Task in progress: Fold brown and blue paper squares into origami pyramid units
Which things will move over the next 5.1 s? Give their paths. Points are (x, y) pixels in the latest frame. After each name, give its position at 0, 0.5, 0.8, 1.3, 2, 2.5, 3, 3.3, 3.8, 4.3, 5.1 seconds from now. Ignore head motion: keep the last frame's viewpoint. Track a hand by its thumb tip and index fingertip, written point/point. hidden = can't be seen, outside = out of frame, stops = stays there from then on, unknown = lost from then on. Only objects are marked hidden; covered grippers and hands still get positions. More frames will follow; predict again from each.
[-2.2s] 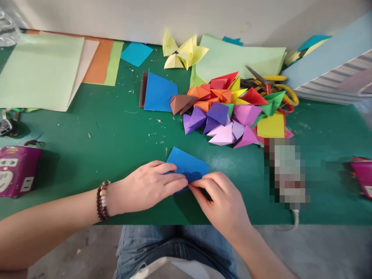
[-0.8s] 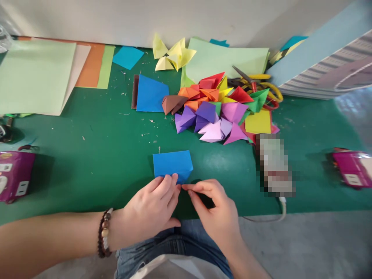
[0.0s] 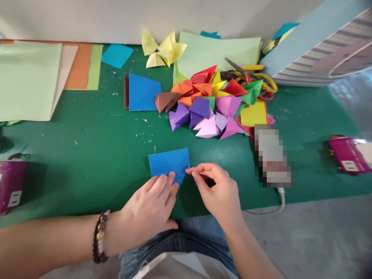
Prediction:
folded blue origami paper: (170, 165) (170, 165) (171, 165) (173, 166) (179, 165) (187, 177) (184, 170) stops
left hand: (176, 226)/(175, 185) (179, 223)/(176, 185) (173, 199)/(176, 180) (170, 194)/(175, 182) (173, 202)/(178, 189) (175, 214)/(179, 189) (172, 219)/(177, 191) (174, 222)/(181, 193) (173, 222)/(180, 193) (174, 222)/(181, 194) (172, 214)/(181, 195)
right hand: (195, 172)/(195, 173) (200, 168)/(198, 166) (191, 169)/(189, 171) (181, 187)/(178, 193) (207, 164)/(191, 163) (200, 196)/(193, 195) (192, 185)/(195, 187) (190, 182)/(197, 188) (190, 181)/(196, 189) (190, 182)/(197, 189) (191, 181)/(190, 180)

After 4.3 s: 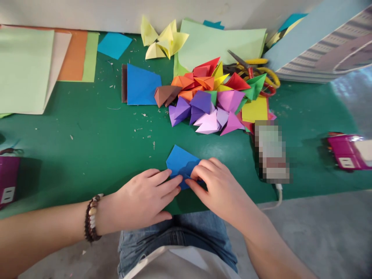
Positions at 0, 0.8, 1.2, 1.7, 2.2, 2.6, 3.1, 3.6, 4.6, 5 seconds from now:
folded blue origami paper: (182, 165) (183, 166) (187, 167) (187, 167) (184, 167) (172, 167) (173, 170) (173, 169) (182, 173) (188, 182)
left hand: (172, 218)/(180, 190) (170, 210)/(179, 192) (171, 209)/(182, 187) (169, 206)/(183, 184) (174, 210)/(182, 189) (200, 210)/(185, 184) (195, 204)/(186, 184) (195, 205)/(186, 185) (186, 212)/(186, 194) (182, 216)/(182, 190)
right hand: (189, 178)/(195, 185) (190, 178)/(189, 176) (188, 186)/(190, 195) (178, 190)/(182, 202) (197, 181)/(196, 176) (203, 172)/(200, 164) (195, 182)/(192, 179) (199, 164)/(198, 163) (207, 165)/(192, 162) (202, 193)/(193, 194)

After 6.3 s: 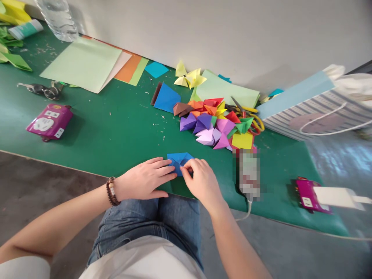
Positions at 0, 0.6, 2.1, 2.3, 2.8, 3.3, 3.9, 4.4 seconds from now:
folded blue origami paper: (179, 163) (176, 159) (177, 161) (177, 161) (177, 162) (178, 161) (183, 170) (179, 169)
left hand: (169, 197)/(178, 177) (183, 204)/(179, 175) (179, 195)/(180, 180) (178, 194)/(179, 179) (178, 194)/(179, 180) (177, 194)/(178, 181) (169, 180)/(174, 178) (170, 197)/(173, 185)
right hand: (182, 167)/(186, 173) (181, 164)/(183, 165) (188, 178)/(189, 178) (187, 178)/(187, 179) (195, 165)/(195, 167) (185, 172)/(185, 169) (197, 180)/(188, 178) (189, 178)/(187, 177)

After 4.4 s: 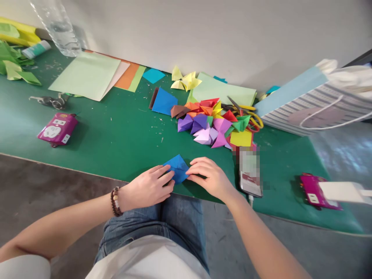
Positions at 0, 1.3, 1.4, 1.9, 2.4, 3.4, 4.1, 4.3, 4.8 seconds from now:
left hand: (170, 195)/(173, 184) (170, 205)/(179, 183) (170, 205)/(179, 184) (171, 204)/(180, 184) (171, 205)/(179, 172) (178, 211)/(181, 183) (174, 209)/(181, 183) stops
right hand: (187, 177)/(186, 176) (181, 171)/(185, 174) (181, 171)/(185, 174) (182, 172)/(184, 171) (179, 180)/(181, 182) (191, 184)/(190, 184) (201, 176)/(200, 177) (197, 178)/(195, 178) (202, 172)/(200, 171)

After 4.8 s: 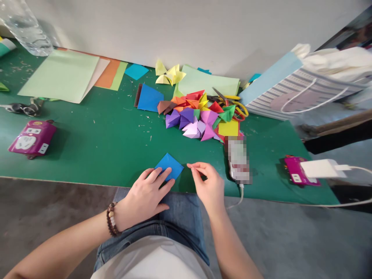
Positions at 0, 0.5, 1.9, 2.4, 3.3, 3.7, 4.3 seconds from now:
folded blue origami paper: (170, 167) (169, 167) (161, 175) (165, 117) (169, 122) (166, 124) (170, 125)
left hand: (168, 207)/(174, 181) (167, 205)/(172, 174) (155, 177)/(159, 163) (165, 114)/(162, 108) (164, 121)/(163, 118) (162, 118)/(161, 115) (162, 128)/(169, 113)
right hand: (192, 168)/(191, 167) (182, 170)/(182, 174) (170, 170)/(171, 163) (164, 122)/(172, 97) (172, 117)/(171, 113) (172, 121)/(163, 121) (173, 127)/(168, 117)

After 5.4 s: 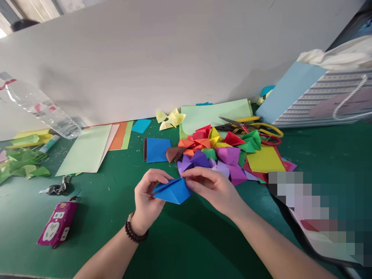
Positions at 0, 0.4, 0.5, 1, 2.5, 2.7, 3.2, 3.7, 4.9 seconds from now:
folded blue origami paper: (173, 191) (173, 190) (174, 187) (175, 177) (172, 187) (176, 186) (183, 185) (184, 189) (192, 197)
left hand: (173, 188)/(170, 186) (176, 186)/(173, 181) (175, 183)/(174, 179) (169, 174)/(170, 189) (172, 188)/(168, 186) (173, 187)/(172, 183) (177, 187)/(184, 183) (178, 184)/(182, 182) (181, 201)/(192, 198)
right hand: (185, 183)/(179, 179) (182, 194)/(177, 176) (182, 191)/(176, 175) (185, 179)/(181, 168) (187, 191)/(182, 173) (183, 189)/(179, 167) (182, 183)/(178, 175) (186, 191)/(175, 169) (188, 184)/(180, 179)

